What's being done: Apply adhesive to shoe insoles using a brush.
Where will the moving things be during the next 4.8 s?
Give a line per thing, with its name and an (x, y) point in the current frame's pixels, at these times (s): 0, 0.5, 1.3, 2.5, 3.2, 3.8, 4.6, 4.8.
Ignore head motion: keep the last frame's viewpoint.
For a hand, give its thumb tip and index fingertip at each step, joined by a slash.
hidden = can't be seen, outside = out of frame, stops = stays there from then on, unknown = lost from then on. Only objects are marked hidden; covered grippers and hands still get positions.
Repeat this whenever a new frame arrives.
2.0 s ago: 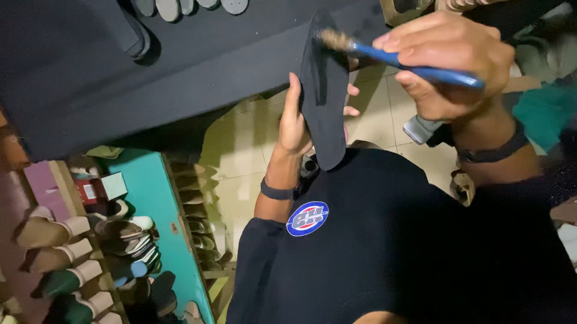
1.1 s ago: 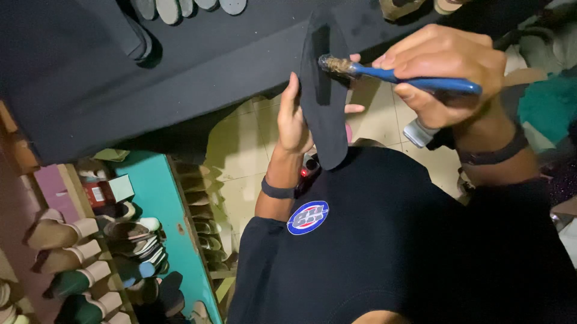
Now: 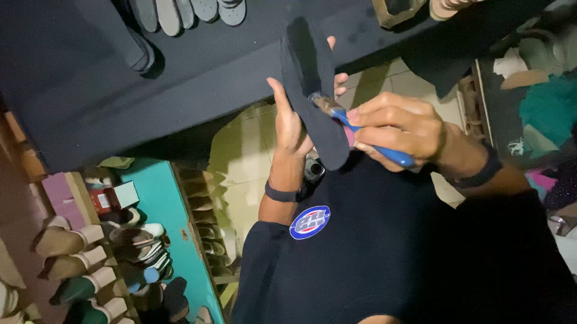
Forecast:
dark grey shoe insole: (311, 88) (322, 85) (319, 88) (310, 84) (318, 86) (331, 96) (322, 88) (326, 88)
blue-handled glue brush: (361, 131) (395, 72) (383, 85) (373, 107) (374, 125) (372, 74) (360, 100) (384, 95)
left hand: (267, 77)/(315, 44) (287, 84)/(341, 74) (278, 74)/(326, 49) (265, 70)/(316, 38) (277, 72)/(326, 47) (295, 76)/(349, 71) (280, 77)/(336, 60) (281, 80)/(339, 73)
right hand: (354, 139)/(358, 132) (381, 84)/(394, 71) (373, 99)/(384, 92) (377, 115)/(378, 109) (368, 133)/(372, 122) (362, 94)/(373, 83) (359, 113)/(369, 100) (380, 102)/(387, 91)

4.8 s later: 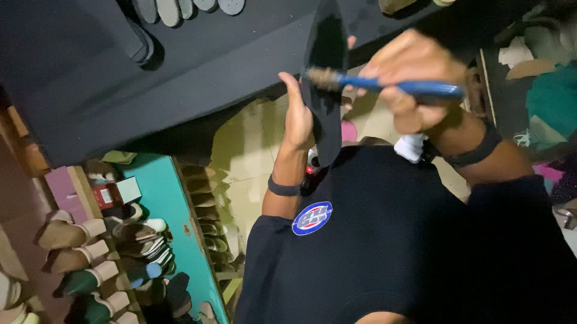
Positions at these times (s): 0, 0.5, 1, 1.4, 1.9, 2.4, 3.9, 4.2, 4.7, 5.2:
dark grey shoe insole: (325, 81) (322, 86) (318, 88) (325, 89) (325, 90) (321, 90) (329, 79) (326, 66) (338, 65) (331, 64)
blue-handled glue brush: (383, 85) (369, 93) (364, 93) (379, 58) (373, 76) (366, 92) (383, 98) (376, 81) (392, 64) (389, 68)
left hand: (279, 73)/(339, 65) (277, 78)/(328, 49) (274, 76)/(329, 44) (279, 78)/(343, 70) (284, 77)/(338, 60) (282, 80)/(332, 56) (292, 68)/(342, 49) (293, 65)/(351, 59) (305, 65)/(350, 61) (301, 62)/(345, 59)
right hand: (379, 93)/(385, 81) (367, 104)/(375, 90) (360, 114)/(368, 95) (374, 89)/(387, 69) (364, 93)/(377, 84) (366, 109)/(377, 98) (376, 109)/(381, 103) (373, 93)/(381, 86) (382, 92)/(394, 81) (377, 90)/(386, 77)

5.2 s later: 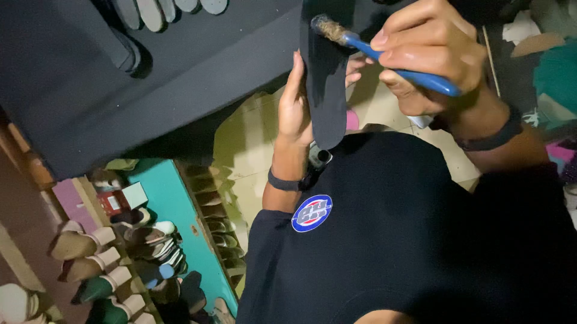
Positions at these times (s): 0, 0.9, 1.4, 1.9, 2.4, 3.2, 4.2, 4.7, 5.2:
dark grey shoe insole: (325, 54) (318, 49) (322, 48) (321, 51) (327, 52) (329, 45) (337, 49) (325, 40) (313, 40)
blue-handled glue brush: (384, 57) (384, 104) (386, 106) (377, 120) (400, 52) (373, 96) (383, 119) (368, 127) (369, 134)
left hand: (294, 54)/(340, 49) (280, 44)/(332, 23) (283, 43)/(323, 21) (284, 44)/(327, 22) (293, 48)/(327, 20) (300, 47)/(334, 30) (302, 46)/(337, 28) (295, 37)/(308, 3) (285, 40)/(297, 2)
right hand: (372, 81)/(380, 66) (375, 118)/(379, 107) (375, 120)/(381, 112) (370, 134)/(373, 121) (395, 68)/(405, 56) (373, 106)/(380, 101) (373, 136)/(376, 123) (361, 132)/(364, 122) (362, 139)/(369, 129)

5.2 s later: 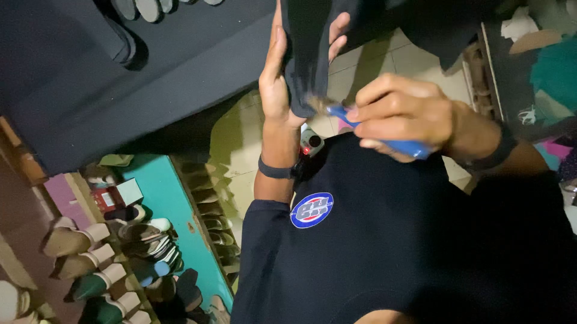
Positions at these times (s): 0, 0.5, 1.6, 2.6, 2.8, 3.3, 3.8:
blue-handled glue brush: (365, 127) (371, 113) (380, 99) (356, 118) (374, 87) (375, 112) (373, 119)
left hand: (278, 32)/outside (275, 33)/outside (286, 45)/(293, 4) (282, 41)/(289, 3) (290, 44)/(300, 6) (282, 39)/(290, 0) (282, 36)/outside
right hand: (358, 133)/(365, 122) (364, 121)/(368, 108) (372, 105)/(372, 97) (353, 133)/(353, 120) (362, 108)/(367, 94) (364, 131)/(367, 118) (362, 134)/(366, 123)

